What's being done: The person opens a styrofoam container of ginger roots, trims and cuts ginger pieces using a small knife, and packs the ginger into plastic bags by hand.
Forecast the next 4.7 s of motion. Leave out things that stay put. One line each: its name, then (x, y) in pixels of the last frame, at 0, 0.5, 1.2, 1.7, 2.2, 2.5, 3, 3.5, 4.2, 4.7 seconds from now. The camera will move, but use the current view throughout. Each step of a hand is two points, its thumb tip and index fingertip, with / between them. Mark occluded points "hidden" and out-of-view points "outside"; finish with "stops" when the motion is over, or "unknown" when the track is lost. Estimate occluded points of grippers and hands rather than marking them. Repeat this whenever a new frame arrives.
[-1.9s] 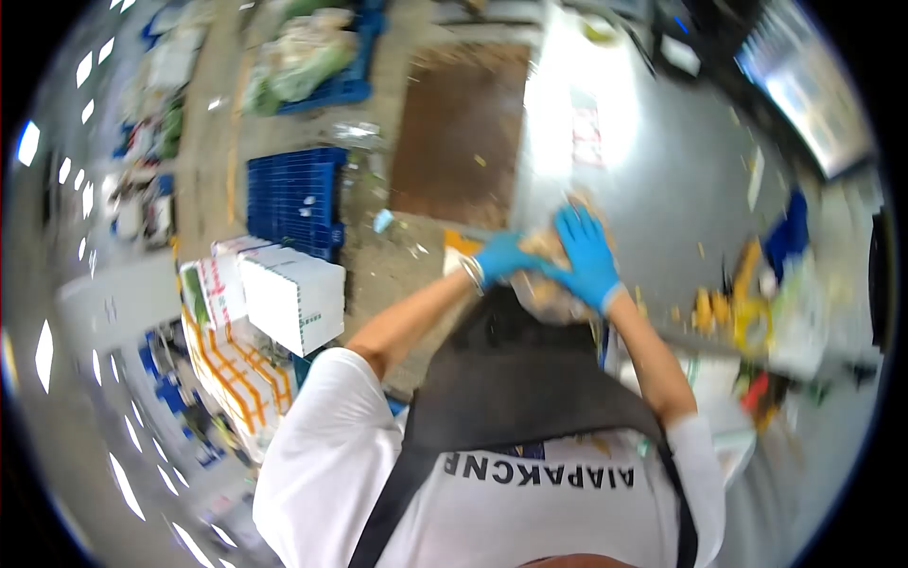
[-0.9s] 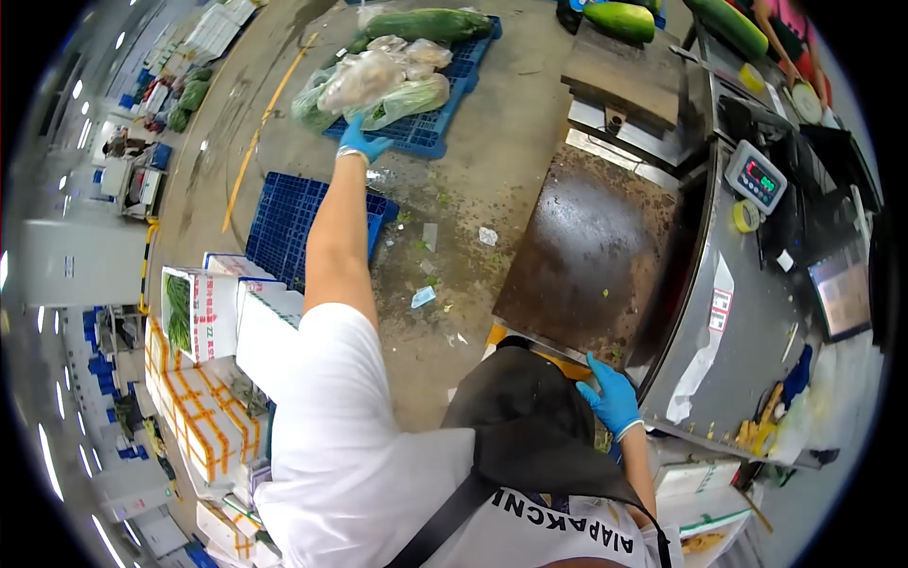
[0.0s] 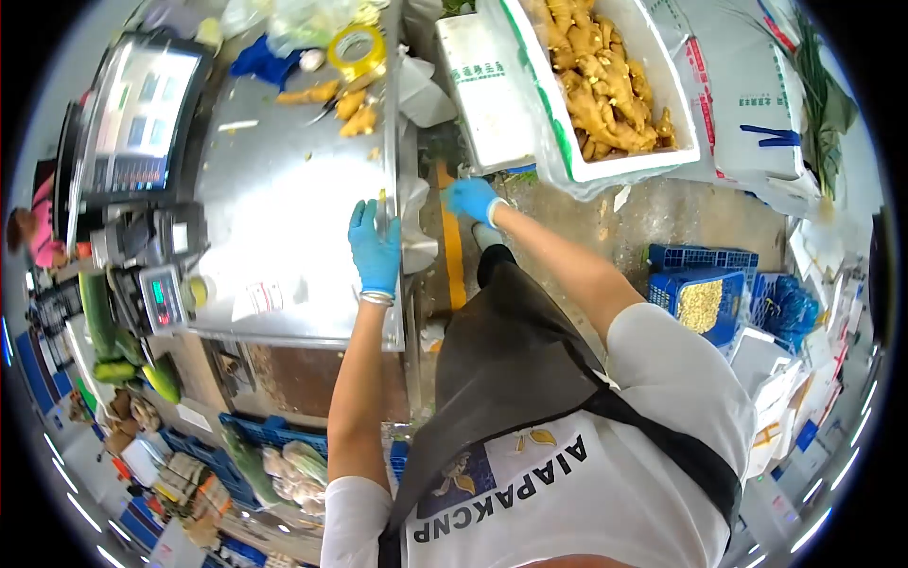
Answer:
translucent plastic bag: (416, 227) (416, 227) (413, 197) (469, 262) (458, 244) (447, 256) (474, 206) (449, 164) (457, 159) (456, 158)
large ginger cluster: (613, 99) (613, 99) (613, 99) (613, 99) (613, 99) (613, 99) (640, 75) (649, 117) (615, 121) (614, 123)
left hand: (393, 223)/(371, 205) (405, 178)/(378, 152) (405, 176)/(379, 151) (462, 231)/(444, 234) (398, 310)/(400, 288) (464, 336)/(459, 311) (521, 173)/(532, 180) (599, 102)/(600, 117) (588, 114)/(562, 141) (596, 108)/(563, 128)
right hand: (447, 198)/(442, 198) (398, 84)/(402, 82) (424, 169)/(429, 168) (494, 296)/(499, 287) (550, 237)/(544, 221) (633, 122)/(662, 91) (658, 92)/(633, 92) (677, 88)/(648, 84) (636, 84)/(633, 93) (619, 92)/(614, 97)

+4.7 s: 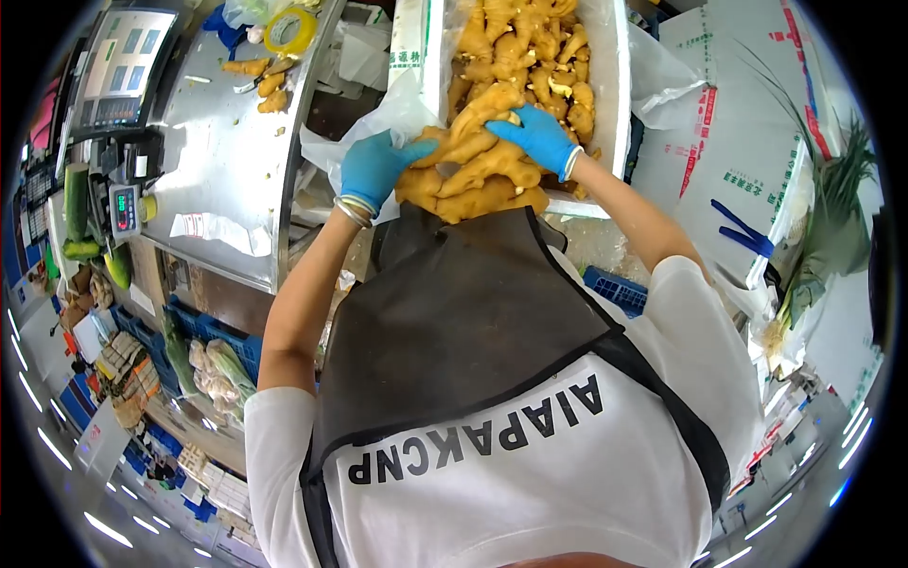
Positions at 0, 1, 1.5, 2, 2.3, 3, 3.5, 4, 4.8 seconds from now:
translucent plastic bag: (369, 139) (333, 114) (265, 169) (250, 204) (279, 182) (222, 198) (223, 205) stops
large ginger cluster: (472, 159) (487, 130) (346, 236) (311, 254) (270, 184) (232, 190) stops
small knobby ginger pieces: (271, 94) (271, 94) (271, 94) (271, 94) (271, 94) (244, 112) (201, 184) (192, 243) hidden
long ginger piece: (245, 67) (245, 67) (245, 67) (245, 67) (245, 67) (245, 67) (245, 67) (245, 67) (265, 142)
left hand: (431, 146)/(394, 159) (243, 105)/(253, 98) (216, 254)/(214, 235) (198, 286)/(197, 274) (283, 283)/(284, 269) (191, 277)/(196, 261) (196, 276)/(194, 258) (197, 284)/(200, 271) (202, 212)/(203, 209)
right hand: (490, 127)/(500, 127) (508, 94)/(483, 92) (322, 193)/(323, 193) (277, 228)/(291, 233) (269, 169)/(270, 167) (234, 128)/(234, 109) (209, 197)/(200, 185) (218, 123)/(227, 119) (171, 166)/(161, 156)

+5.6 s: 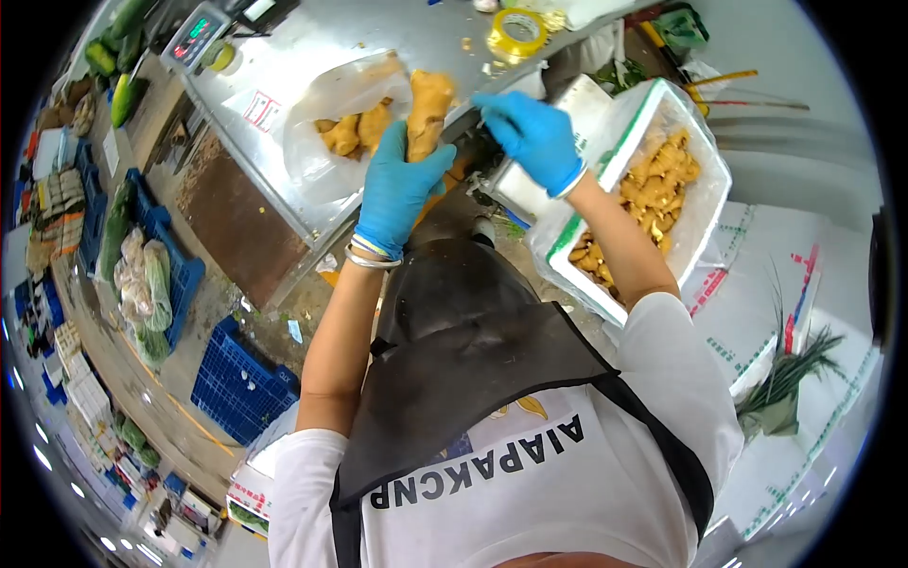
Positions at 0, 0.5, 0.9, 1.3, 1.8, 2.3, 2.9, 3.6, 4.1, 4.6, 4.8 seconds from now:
long ginger piece: (427, 114) (530, 142) (601, 190) (608, 224) (586, 227) (538, 186) (535, 195) (504, 193) (556, 182) (581, 202) (585, 224)
small wooden-handled knife: (485, 116) (566, 176) (640, 236) (647, 262) (627, 257) (667, 243) (625, 241) (576, 240) (652, 243) (665, 240) (654, 246)
left hand: (450, 151)/(434, 138) (593, 197)/(584, 187) (654, 251)/(644, 243) (656, 281)/(647, 274) (639, 278)/(632, 275) (638, 229)/(627, 226) (625, 223)/(629, 209) (608, 195)/(620, 194) (634, 187)/(635, 194) (664, 251)/(655, 237) (664, 266)/(657, 251)
right hand: (490, 120)/(479, 95) (588, 178)/(591, 170) (645, 248)/(646, 242) (649, 266)/(651, 267) (634, 270)/(636, 268) (669, 240)/(669, 228) (640, 223)/(635, 216) (586, 246)/(582, 230) (653, 246)/(657, 223) (667, 248)/(684, 218) (659, 249)/(680, 214)

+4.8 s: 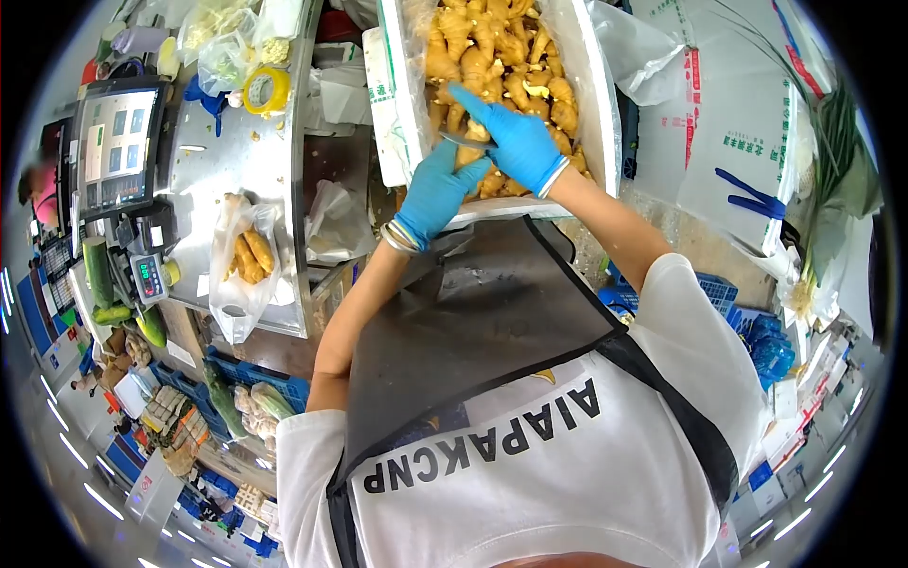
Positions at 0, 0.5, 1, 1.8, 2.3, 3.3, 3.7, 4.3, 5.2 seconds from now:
long ginger piece: (470, 149) (343, 175) (350, 197) (380, 195) (382, 200) (406, 190) (414, 193) (418, 196) (375, 238)
small wooden-handled knife: (474, 143) (492, 138) hidden hidden hidden (496, 156) (493, 169) (442, 177) (446, 116)
short ginger chunk: hidden hidden hidden hidden (455, 188) (444, 162) (427, 169) (438, 162) (392, 205)
left hand: (486, 161)/(478, 146) (385, 161)/(372, 158) (379, 182)/(382, 171) (407, 187)/(409, 176) (410, 192)/(419, 185) (431, 180)/(436, 160) (446, 184)/(437, 164) (450, 185)/(433, 167) (400, 220)/(384, 200)
right hand: (484, 139)/(454, 91) (484, 138)/(486, 132) (477, 162)/(475, 165) (458, 187)/(461, 186) (466, 192)/(469, 188) (461, 172)/(454, 136) (480, 172)/(471, 142) (460, 175)/(446, 154) (482, 122)/(480, 116)

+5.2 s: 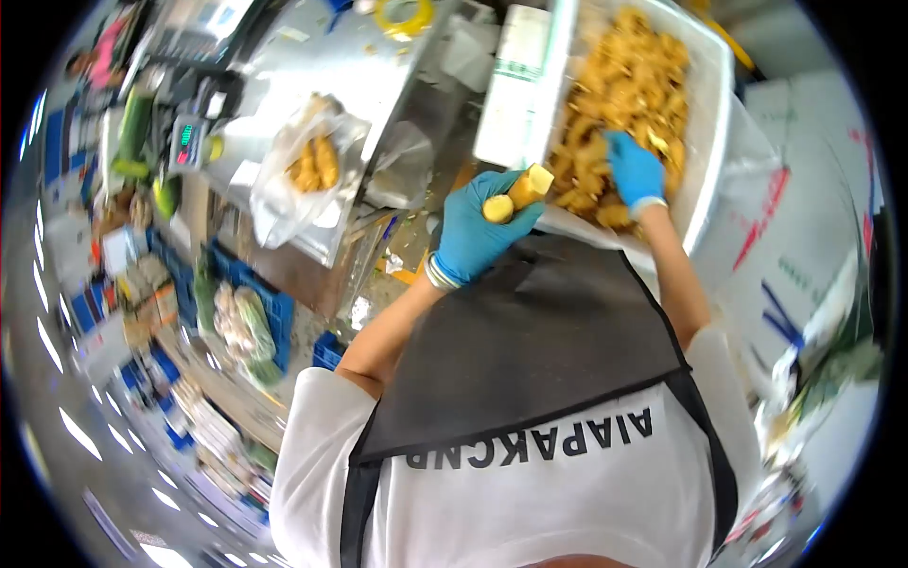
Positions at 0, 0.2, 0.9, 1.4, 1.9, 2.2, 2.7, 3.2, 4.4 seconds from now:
translucent plastic bag: (304, 170) (304, 170) (262, 202) (219, 298) (284, 272) stops
large ginger cluster: (312, 156) (312, 156) (284, 194) (232, 284) (287, 263) stops
long ginger piece: (498, 209) (344, 192) hidden hidden hidden hidden hidden hidden hidden
small wooden-handled knife: (587, 126) (592, 115) (291, 103) (195, 236) (257, 222) (294, 126) (307, 121) stops
short ginger chunk: (531, 186) (357, 170) hidden hidden hidden hidden hidden hidden hidden
branched ginger root: hidden hidden hidden hidden hidden hidden (603, 145) (603, 145) (329, 216)
left hand: (533, 204)/(524, 177) (359, 173)/(369, 165) (221, 242)/(225, 234) (205, 337)/(205, 333) (275, 313)/(278, 307) (248, 290)/(255, 275) (379, 155)/(396, 137) (578, 178)/(591, 175) (304, 279)/(310, 270)
right hand: (613, 148)/(612, 141) (580, 131)/(578, 124) (269, 131)/(275, 134) (180, 261)/(188, 262) (250, 237)/(254, 227) (297, 142)/(282, 120) (468, 191)/(457, 165) (619, 168)/(627, 131) (310, 252)/(319, 265)

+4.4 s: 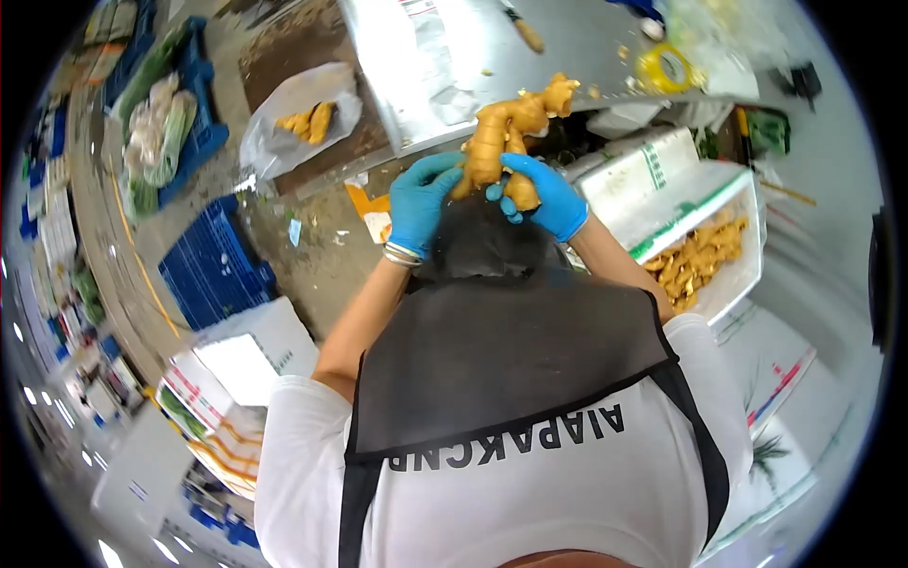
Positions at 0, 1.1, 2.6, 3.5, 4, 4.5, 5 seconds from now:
translucent plastic bag: (301, 125) (294, 109) (314, 106) stops
branched ginger root: (511, 131) (301, 128) hidden hidden hidden hidden hidden
medium ginger cluster: hidden hidden (656, 323) (656, 323) (698, 312) (668, 291) (665, 286)
left hand: (450, 166)/(457, 161) (255, 163)/(257, 161) (304, 104)/(276, 84) (595, 190)/(615, 165) (691, 292)/(691, 281) (685, 280)/(673, 290) (679, 269)/(668, 272)
right hand: (510, 156)/(490, 173) (285, 135)/(295, 142) (543, 231)/(559, 221) (679, 323)/(678, 320) (720, 346)/(721, 334) (705, 322)/(723, 315) (662, 310)/(674, 305)

